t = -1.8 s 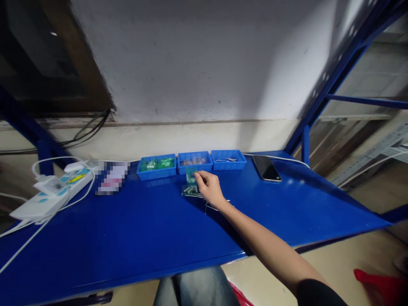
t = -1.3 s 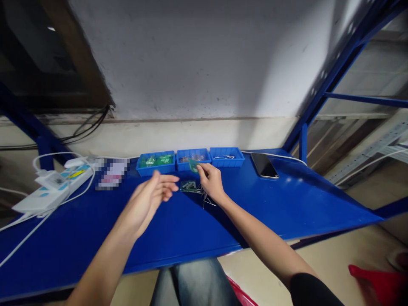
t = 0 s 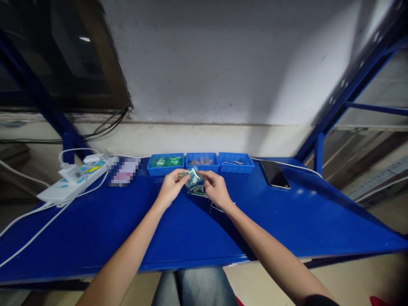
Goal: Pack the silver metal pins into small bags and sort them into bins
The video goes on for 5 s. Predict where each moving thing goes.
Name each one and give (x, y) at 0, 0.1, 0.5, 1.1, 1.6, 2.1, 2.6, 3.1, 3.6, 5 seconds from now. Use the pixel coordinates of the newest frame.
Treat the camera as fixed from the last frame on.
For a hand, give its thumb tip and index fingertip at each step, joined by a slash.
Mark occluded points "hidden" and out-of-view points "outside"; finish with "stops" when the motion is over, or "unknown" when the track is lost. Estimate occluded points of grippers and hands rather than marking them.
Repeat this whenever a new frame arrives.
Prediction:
green circuit board: (193, 177) (178, 170) (160, 161) hidden hidden hidden hidden hidden hidden hidden
green circuit board: (196, 190) (196, 190) (196, 190) (196, 190) (197, 188) (191, 185) (193, 183) (189, 181) (189, 183) (188, 173)
left hand: (188, 176)/(188, 173) (176, 171)/(176, 167) (153, 163)/(158, 164) (158, 167)/(164, 166) (199, 190)/(198, 184) (190, 182)/(190, 181) (187, 180)/(187, 182) (185, 177)/(187, 182) (184, 180)/(185, 182) (185, 176)/(187, 178)
right hand: (206, 181)/(195, 173) (207, 177)/(198, 171) (204, 176)/(199, 175) (201, 182)/(199, 181) (203, 183)/(203, 181) (197, 184)/(195, 184) (201, 179)/(199, 183) (197, 183)/(192, 182) (196, 180)/(196, 175) (195, 183)/(193, 184)

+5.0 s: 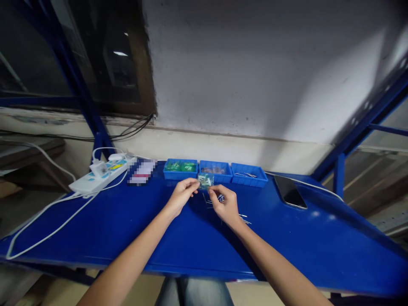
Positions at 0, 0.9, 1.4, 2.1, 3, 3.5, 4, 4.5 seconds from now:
green circuit board: (205, 180) (205, 184) (203, 184) (175, 167) hidden hidden hidden hidden
left hand: (200, 182)/(201, 185) (201, 188)/(205, 184) (198, 180)/(205, 188) (168, 169)/(174, 169) (173, 168)/(173, 170) (201, 197)/(206, 195) (201, 189)/(198, 194) (203, 190)/(203, 192)
right hand: (210, 190)/(207, 191) (211, 188)/(207, 188) (210, 190)/(204, 187) (206, 195)/(201, 191) (226, 181)/(222, 180) (218, 191)/(215, 189) (207, 195)/(207, 195) (210, 190)/(212, 199)

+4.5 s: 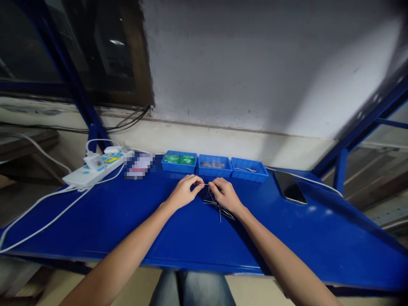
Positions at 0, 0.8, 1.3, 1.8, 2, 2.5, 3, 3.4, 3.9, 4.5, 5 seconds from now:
silver metal pin: (206, 184) (245, 158) hidden hidden hidden hidden hidden hidden hidden hidden hidden
silver metal pin: hidden hidden (201, 188) (202, 187) (203, 186) (213, 174) hidden hidden hidden hidden hidden
silver metal pin: hidden hidden hidden hidden hidden hidden hidden (204, 188) (205, 185) (236, 172) hidden
left hand: (202, 185)/(202, 186) (202, 190)/(208, 190) (198, 186)/(200, 189) (200, 184)/(200, 188) (201, 185)/(201, 188) (203, 187)/(203, 189) (209, 203)/(207, 204) (201, 185)/(202, 190) (201, 183)/(200, 189) (207, 198)/(208, 200) (201, 185)/(204, 182)
right hand: (209, 184)/(211, 193) (246, 165)/(243, 171) (205, 190)/(203, 187) (206, 188)/(206, 190) (207, 187)/(207, 188) (222, 178)/(219, 181) (230, 174)/(232, 173) (206, 191)/(205, 189) (207, 188)/(206, 185) (234, 173)/(237, 169) (208, 190)/(208, 190)

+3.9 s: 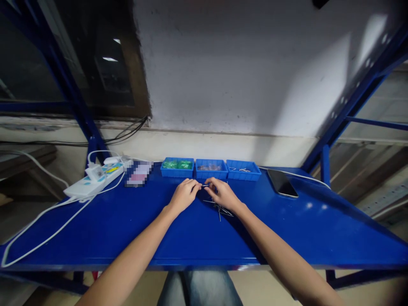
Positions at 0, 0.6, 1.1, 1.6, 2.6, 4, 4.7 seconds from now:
silver metal pin: (204, 185) (231, 172) hidden hidden hidden hidden hidden
silver metal pin: hidden hidden hidden hidden (207, 193) (240, 168) hidden
left hand: (199, 184)/(200, 190) (207, 198)/(208, 201) (200, 186)/(202, 183) (199, 182)/(200, 189) (205, 193)/(209, 194) (207, 184)/(210, 185) (210, 188)/(211, 189)
right hand: (206, 188)/(205, 185) (230, 173)/(232, 170) (207, 190)/(207, 191) (207, 187)/(207, 188) (209, 197)/(206, 186) (241, 168)/(241, 171) (219, 189)/(220, 191)

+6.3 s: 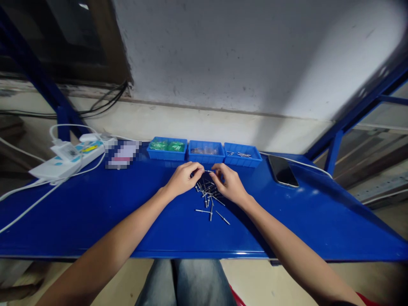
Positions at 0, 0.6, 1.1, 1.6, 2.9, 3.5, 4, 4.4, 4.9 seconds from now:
silver metal pin: (208, 171) (207, 172) (207, 172) (221, 161) hidden hidden hidden hidden hidden
silver metal pin: hidden hidden hidden hidden (201, 177) (208, 171) (237, 153) hidden hidden
left hand: (203, 170)/(204, 174) (202, 169)/(202, 173) (203, 169)/(203, 172) (194, 169)/(200, 165) (198, 172)/(196, 175) (203, 170)/(203, 172) (210, 174)/(208, 173) (207, 169)/(206, 176) (209, 171)/(207, 178)
right hand: (212, 174)/(211, 172) (213, 174)/(212, 174) (213, 174)/(211, 174) (227, 164)/(226, 169) (207, 179)/(207, 174) (212, 174)/(210, 174) (240, 154)/(242, 156) (211, 176)/(209, 175) (213, 174)/(212, 177)

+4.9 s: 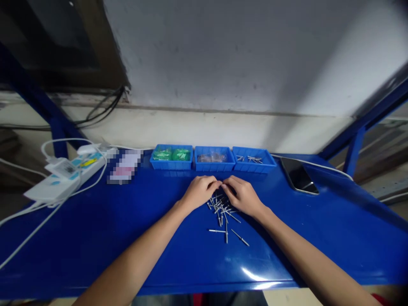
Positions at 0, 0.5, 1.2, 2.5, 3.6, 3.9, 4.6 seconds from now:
left hand: (220, 182)/(218, 189) (214, 188)/(220, 191) (213, 179)/(213, 182) (216, 184)/(216, 186) (217, 182)/(217, 187) (219, 183)/(219, 186) (210, 187)/(209, 191)
right hand: (225, 185)/(224, 189) (248, 164)/(253, 159) (227, 182)/(227, 187) (230, 178)/(228, 169) (225, 185)/(223, 188) (227, 183)/(225, 187) (228, 181)/(228, 177)

